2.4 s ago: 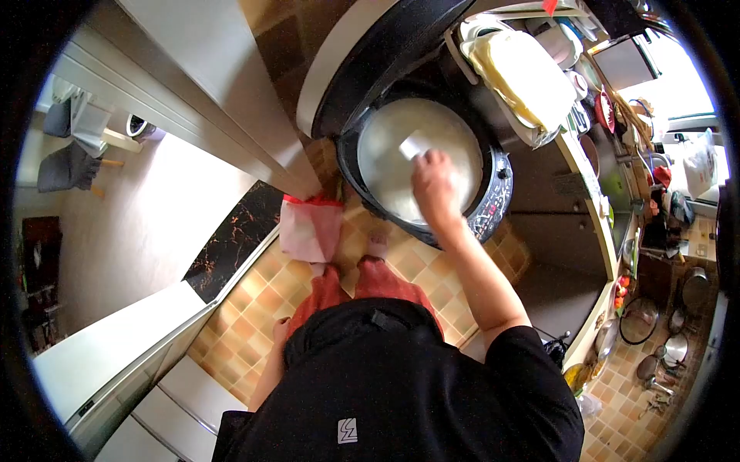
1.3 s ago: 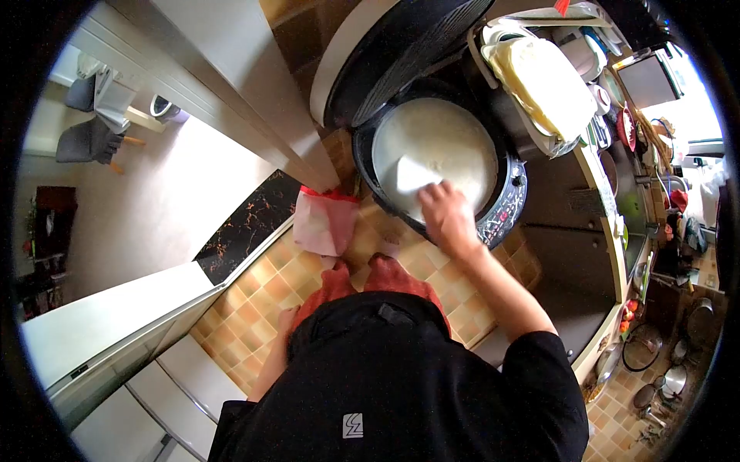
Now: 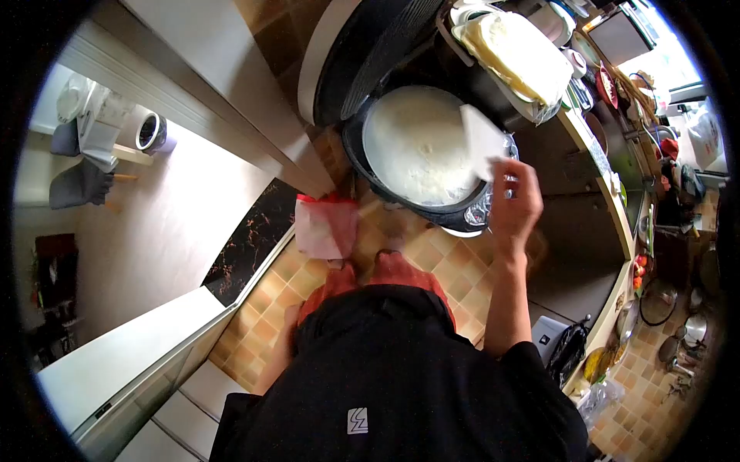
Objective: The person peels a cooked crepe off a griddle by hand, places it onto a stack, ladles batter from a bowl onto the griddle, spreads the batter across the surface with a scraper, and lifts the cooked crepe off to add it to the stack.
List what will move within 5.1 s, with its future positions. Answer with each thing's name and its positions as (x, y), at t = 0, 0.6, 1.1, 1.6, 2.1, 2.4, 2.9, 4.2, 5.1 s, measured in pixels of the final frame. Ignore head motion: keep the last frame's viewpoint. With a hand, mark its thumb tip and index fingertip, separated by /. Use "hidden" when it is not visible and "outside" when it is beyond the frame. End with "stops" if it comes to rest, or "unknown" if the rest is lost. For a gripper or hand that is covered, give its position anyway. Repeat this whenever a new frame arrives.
white plastic scraper: (483, 141) (501, 202) (554, 203) (583, 140) (563, 94) stops
left hand: (305, 302)/(305, 306) (299, 288)/(298, 305) (330, 292)/(328, 307) (402, 300)/(396, 314) (415, 303)/(408, 318) (418, 320)/(413, 332) (413, 327)/(409, 336) (365, 308)/(360, 313) (406, 297)/(406, 302)
right hand: (497, 170)/(499, 165) (513, 220)/(510, 216) (556, 220)/(550, 215) (582, 151)/(578, 149) (558, 98)/(555, 97) (563, 106)/(556, 105) (533, 246)/(529, 252) (494, 305)/(497, 304) (531, 296)/(530, 300)

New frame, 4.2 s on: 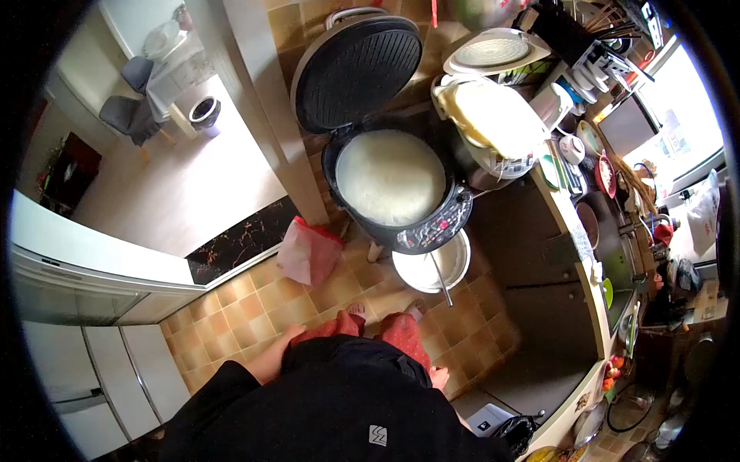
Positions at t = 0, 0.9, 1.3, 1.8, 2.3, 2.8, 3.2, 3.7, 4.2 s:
thin pale cooked crepe: (490, 117) (490, 117) (490, 117) (490, 117) (490, 117) (491, 116) (471, 119) (493, 125) (486, 123)
left hand: (307, 325)/(302, 330) (344, 324)/(343, 330) (419, 323)/(415, 328) (472, 307)/(468, 309) (551, 165)/(555, 153) (541, 143)/(543, 125) (517, 111)/(512, 114) (516, 104)/(507, 106) (511, 95)/(505, 99)
right hand: (432, 366)/(436, 368) (476, 371)/(475, 376) (535, 354)/(532, 357) (542, 290)/(537, 289) (545, 248)/(540, 250) (548, 210)/(544, 217) (551, 185)/(546, 191) (553, 139)/(552, 133) (542, 112)/(540, 110)

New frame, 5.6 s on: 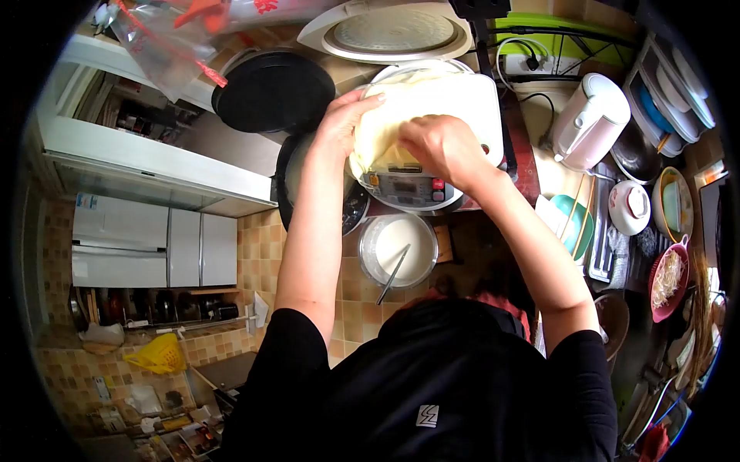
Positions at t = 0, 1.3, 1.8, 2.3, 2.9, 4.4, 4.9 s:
left hand: (385, 98)/(385, 93) (394, 109)/(402, 109) (389, 123)/(403, 114) (386, 116)/(399, 115) (391, 119)/(402, 120) (347, 92)/(358, 88) (358, 93)/(367, 87)
right hand: (412, 147)/(416, 144) (430, 108)/(422, 89) (424, 105)/(423, 100) (414, 126)/(404, 115) (416, 128)/(413, 120) (455, 168)/(448, 158) (458, 176)/(458, 166)

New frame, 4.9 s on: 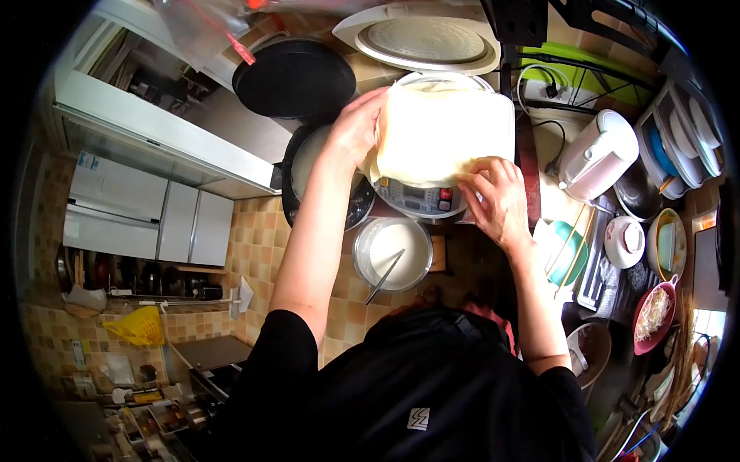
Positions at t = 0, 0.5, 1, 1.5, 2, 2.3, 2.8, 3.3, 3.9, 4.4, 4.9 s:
left hand: (384, 94)/(393, 90) (389, 97)/(398, 92) (380, 96)/(387, 92) (378, 97)/(387, 92) (390, 105)/(398, 98) (404, 111)/(423, 108) (423, 132)/(425, 117) (424, 124)/(425, 118) (425, 124)/(428, 123) (433, 139)/(434, 136) (417, 119)/(415, 112)
right hand: (469, 189)/(471, 179) (495, 184)/(496, 174) (477, 130)/(483, 129) (465, 113)/(472, 114) (481, 120)/(480, 116) (422, 123)/(443, 132) (442, 130)/(438, 132) (449, 131)/(444, 132) (456, 139)/(452, 147) (453, 147)/(450, 155) (471, 167)/(477, 169)

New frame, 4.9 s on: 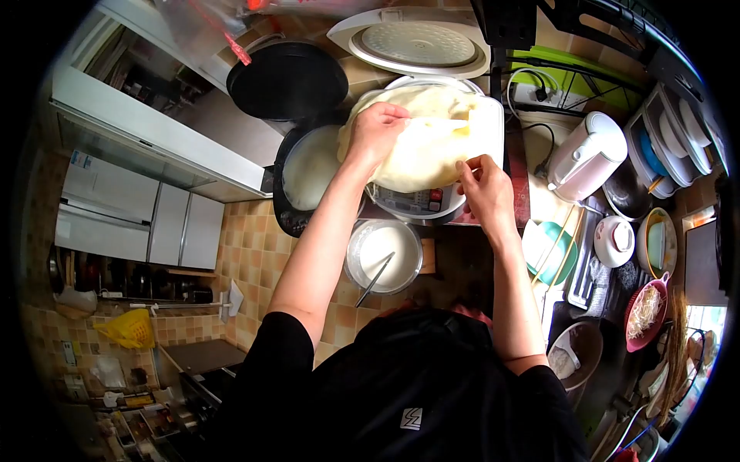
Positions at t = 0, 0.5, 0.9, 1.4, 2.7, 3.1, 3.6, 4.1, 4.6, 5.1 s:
left hand: (408, 121)/(407, 114) (414, 144)/(415, 122) (408, 132)/(407, 129) (432, 251)/(437, 242) (306, 357)/(298, 353) (278, 325)/(272, 323) (254, 241)/(249, 246) (258, 231)/(252, 237) (247, 248)/(241, 258) (247, 243)/(243, 252)
right hand: (461, 167)/(467, 169) (448, 121)/(449, 115) (448, 124)/(451, 119) (484, 189)/(477, 178) (348, 404)/(356, 401) (338, 371)/(346, 367) (288, 296)/(294, 288) (374, 301)/(379, 302) (512, 258)/(532, 257) (523, 251)/(532, 252)

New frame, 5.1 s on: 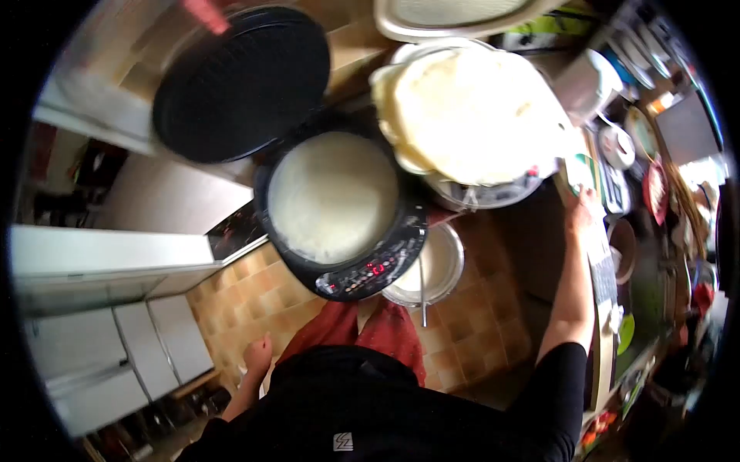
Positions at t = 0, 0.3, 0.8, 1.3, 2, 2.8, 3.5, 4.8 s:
pair of wooden chopsticks: (593, 162) (593, 172) (594, 171) (620, 184) (291, 278) (390, 271) (416, 270) (417, 229)
left hand: (267, 335)/(265, 348) (253, 325)/(255, 340) (256, 353)/(259, 364) (244, 336)/(252, 349) (256, 254)/(276, 265) (207, 245)/(233, 256) (223, 246)/(247, 257) (235, 224)/(241, 220)
right hand: (570, 189)/(577, 186) (597, 206)/(611, 210) (592, 198)/(596, 205) (609, 221)/(606, 221) (320, 329)/(333, 308) (342, 259)/(348, 263) (383, 261)/(386, 262) (380, 219)/(386, 222)

